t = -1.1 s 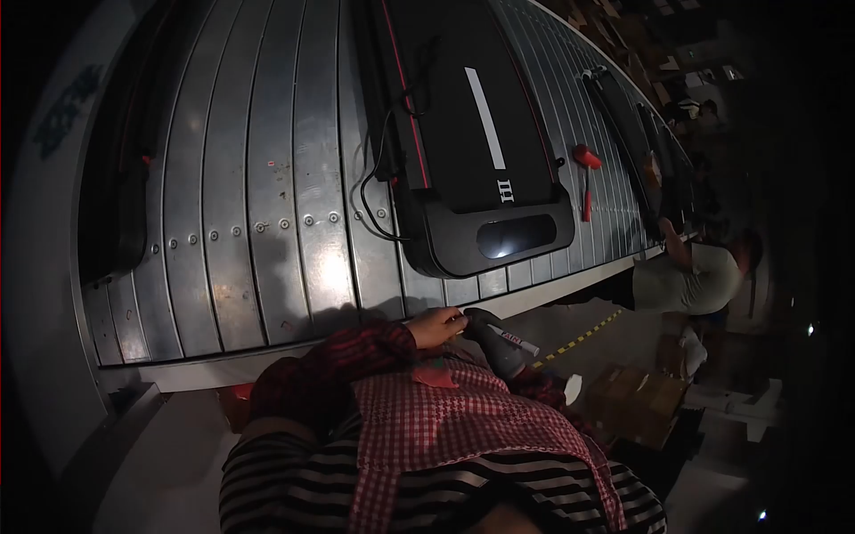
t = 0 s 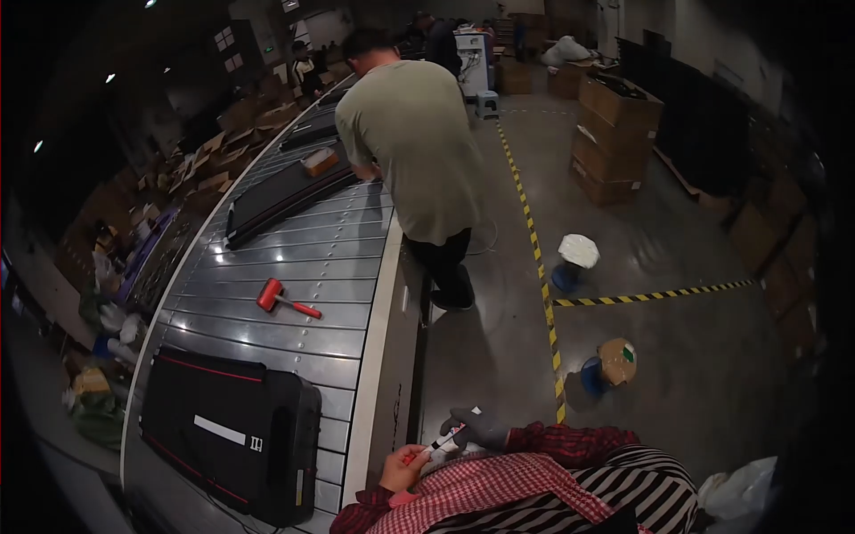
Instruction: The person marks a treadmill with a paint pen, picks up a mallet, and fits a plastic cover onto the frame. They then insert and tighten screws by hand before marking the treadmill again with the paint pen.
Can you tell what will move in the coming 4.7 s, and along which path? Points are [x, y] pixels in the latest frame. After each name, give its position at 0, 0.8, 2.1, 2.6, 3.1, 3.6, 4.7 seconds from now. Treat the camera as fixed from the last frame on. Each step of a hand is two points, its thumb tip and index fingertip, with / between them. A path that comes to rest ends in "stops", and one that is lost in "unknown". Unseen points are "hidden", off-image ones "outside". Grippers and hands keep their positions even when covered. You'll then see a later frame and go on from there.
paint pen: [442, 441] [461, 338] hidden hidden hidden hidden hidden
left hand: [426, 453]/[428, 450] [452, 349]/[453, 339] [404, 370]/[406, 371] [423, 381]/[414, 392] [422, 409]/[419, 405] [455, 404]/[452, 404] [395, 330]/[396, 337]
right hand: [454, 425]/[448, 430] [477, 322]/[469, 335] [408, 362]/[406, 361] [418, 371]/[410, 365] [436, 385]/[424, 378] [459, 375]/[452, 369] [545, 419]/[545, 424]

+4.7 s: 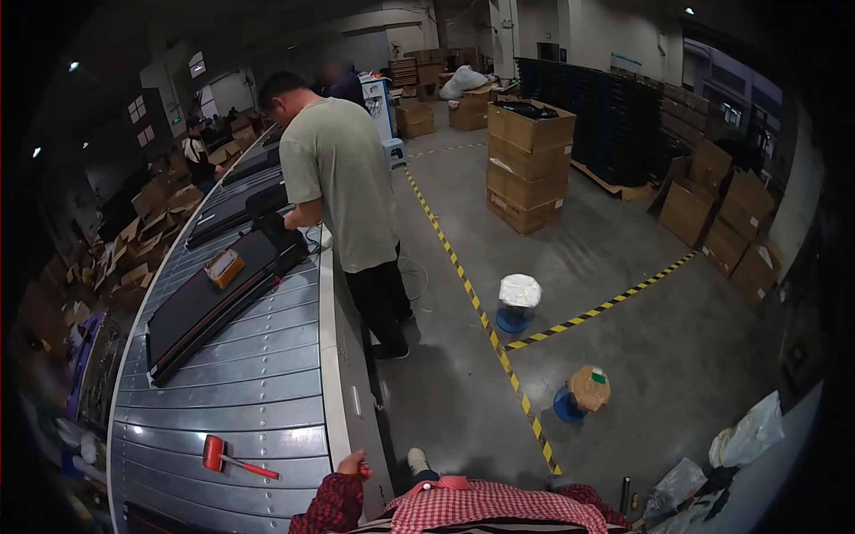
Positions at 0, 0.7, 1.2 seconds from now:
red mallet: [234, 461] [234, 461] [239, 386]
left hand: [360, 451]/[363, 456] [260, 462]/[264, 476] [260, 387]/[264, 403]
right hand: [541, 483]/[542, 485] [434, 380]/[437, 385] [463, 395]/[468, 388]

